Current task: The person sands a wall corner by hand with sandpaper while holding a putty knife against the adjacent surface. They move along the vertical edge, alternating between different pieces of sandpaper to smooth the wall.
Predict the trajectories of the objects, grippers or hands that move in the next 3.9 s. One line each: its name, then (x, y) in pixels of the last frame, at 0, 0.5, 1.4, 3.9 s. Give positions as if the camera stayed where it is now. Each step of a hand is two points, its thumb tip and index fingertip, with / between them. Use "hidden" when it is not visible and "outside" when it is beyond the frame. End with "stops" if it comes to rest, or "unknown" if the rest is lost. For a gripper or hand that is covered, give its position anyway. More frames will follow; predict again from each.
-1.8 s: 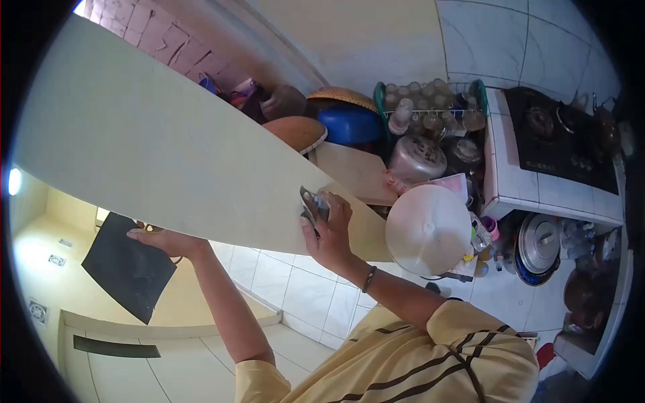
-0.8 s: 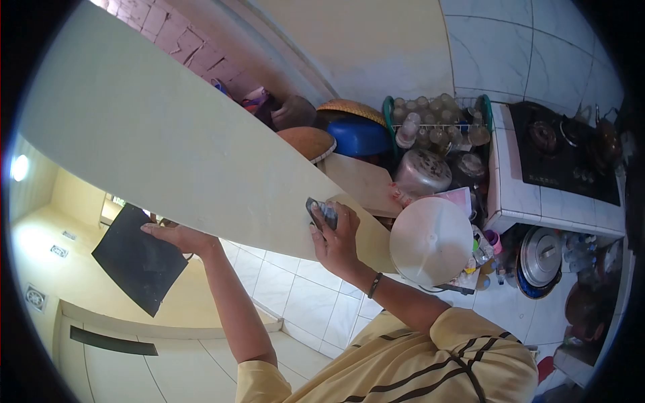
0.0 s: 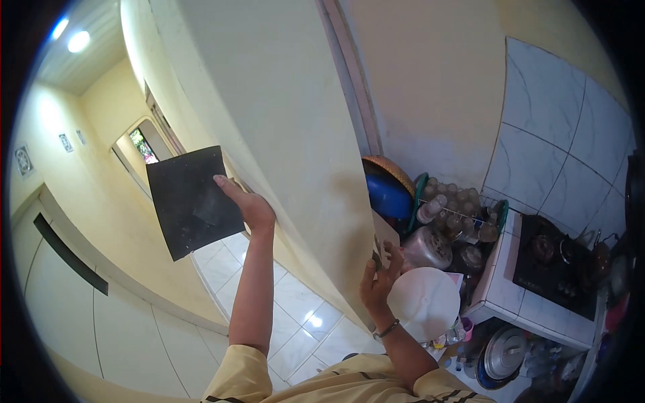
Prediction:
small folded sandpaper: (381, 254) (391, 252) (404, 283) hidden
left hand: (223, 177)/(215, 174) (230, 177)/(219, 173) (241, 180)/(225, 175) unknown
right hand: (368, 262)/(376, 246) (383, 257)/(396, 232) (395, 283)/(403, 269) unknown

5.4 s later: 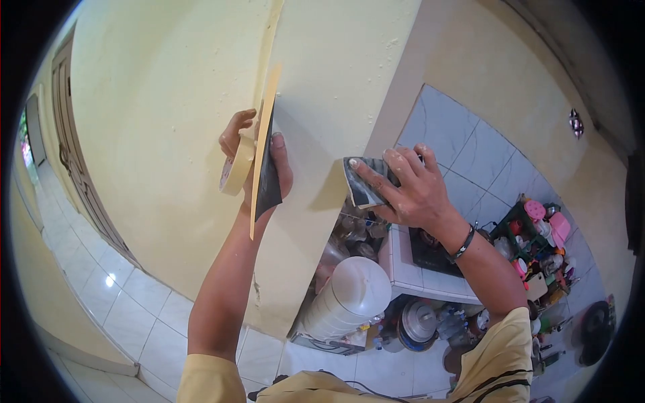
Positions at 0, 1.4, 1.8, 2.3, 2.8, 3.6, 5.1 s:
large black sandpaper sheet: (266, 166) (255, 158) (255, 159) (257, 159) (259, 160) (254, 161) (259, 158)
small folded sandpaper: (369, 181) (372, 160) (370, 153) (421, 44) (440, 13) outside outside
roll of masking tape: (238, 166) (227, 174) stops
right hand: (370, 206)/(358, 162) (377, 181)/(362, 135) (377, 170)/(363, 128) (416, 68)/outside (427, 22)/outside outside outside

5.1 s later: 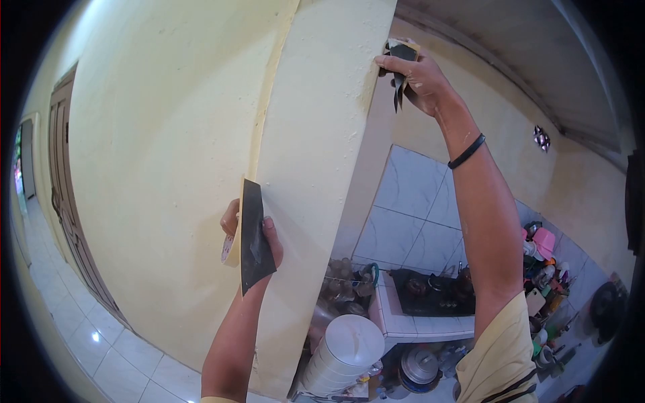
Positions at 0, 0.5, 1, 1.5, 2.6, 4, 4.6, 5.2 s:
small folded sandpaper: (401, 65) (399, 64) (401, 64) (400, 65) (399, 62) (406, 50) (375, 38) (365, 80)
right hand: (375, 61)/(379, 45) (374, 60)/(380, 46) (377, 57)/(380, 48) (375, 61)/(378, 51) (371, 58)/(379, 48) (392, 64)/(393, 37) (375, 44)/(375, 25) (362, 100)/(357, 77)

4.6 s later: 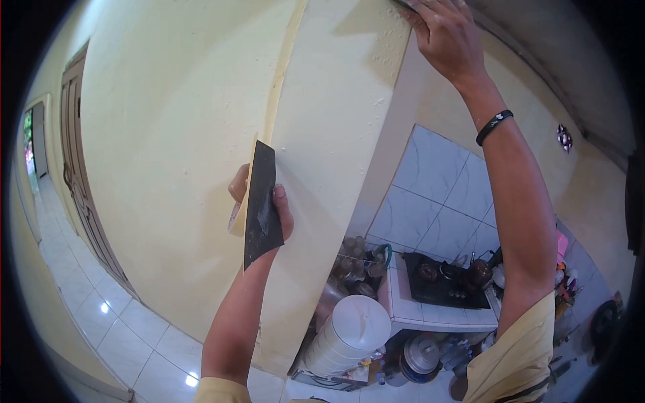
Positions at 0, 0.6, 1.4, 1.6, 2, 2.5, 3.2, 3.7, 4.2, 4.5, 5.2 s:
small folded sandpaper: (405, 4) (394, 45) (391, 50) (399, 18) (390, 43) (371, 114) (396, 74) (385, 117) (396, 94) (395, 101) (393, 117)
right hand: (404, 9)/outside (390, 65)/(385, 41) (398, 70)/(385, 51) (407, 36)/(396, 13) (392, 69)/(382, 48) (382, 128)/(366, 115) (401, 97)/(390, 82) (388, 132)/(377, 118) (397, 126)/(384, 110) (396, 127)/(388, 116) (396, 139)/(381, 103)

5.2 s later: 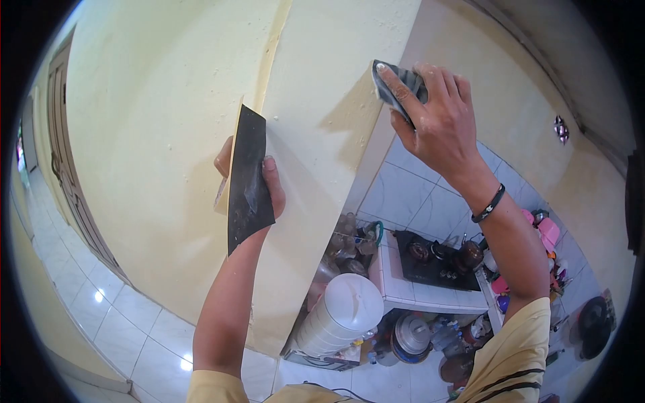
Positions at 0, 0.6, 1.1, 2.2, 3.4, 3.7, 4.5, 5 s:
large black sandpaper sheet: (248, 178) (268, 167) (254, 178) (243, 179) stops
small folded sandpaper: (397, 87) (395, 85) (403, 75) (414, 67) (377, 122) (375, 122) (397, 97) (365, 165)
right hand: (399, 110)/(385, 70) (401, 100)/(378, 68) (405, 102)/(386, 67) (410, 101)/(394, 68) (390, 135)/(375, 106) (386, 138)/(366, 105) (392, 141)/(378, 104) (384, 178)/(361, 146)

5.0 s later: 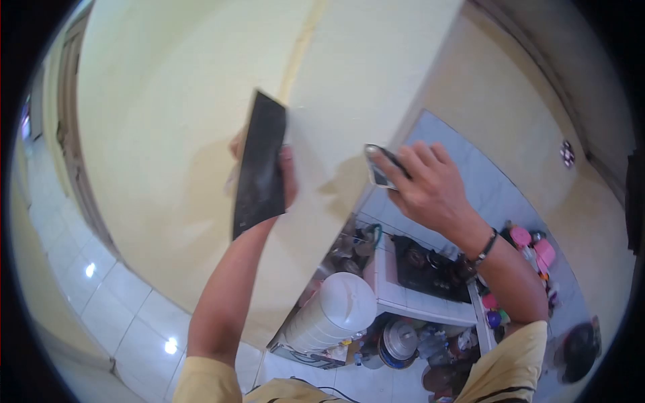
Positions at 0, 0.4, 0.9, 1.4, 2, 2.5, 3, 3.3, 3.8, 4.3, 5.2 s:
large black sandpaper sheet: (260, 166) (276, 166) (268, 164) (261, 164) stops
small folded sandpaper: (384, 166) (376, 176) (405, 140) (407, 142) (405, 148) (390, 167) (383, 179) (381, 173) (387, 170) (398, 156) (378, 180)
right hand: (400, 182)/(382, 148) (393, 185)/(370, 153) (406, 171)/(389, 134) (400, 179)/(388, 141) (397, 187)/(380, 153) (394, 190)/(375, 159) (395, 187)/(376, 160) (393, 184)/(371, 158) (391, 178)/(374, 157) (398, 173)/(383, 153) (386, 190)/(366, 170)

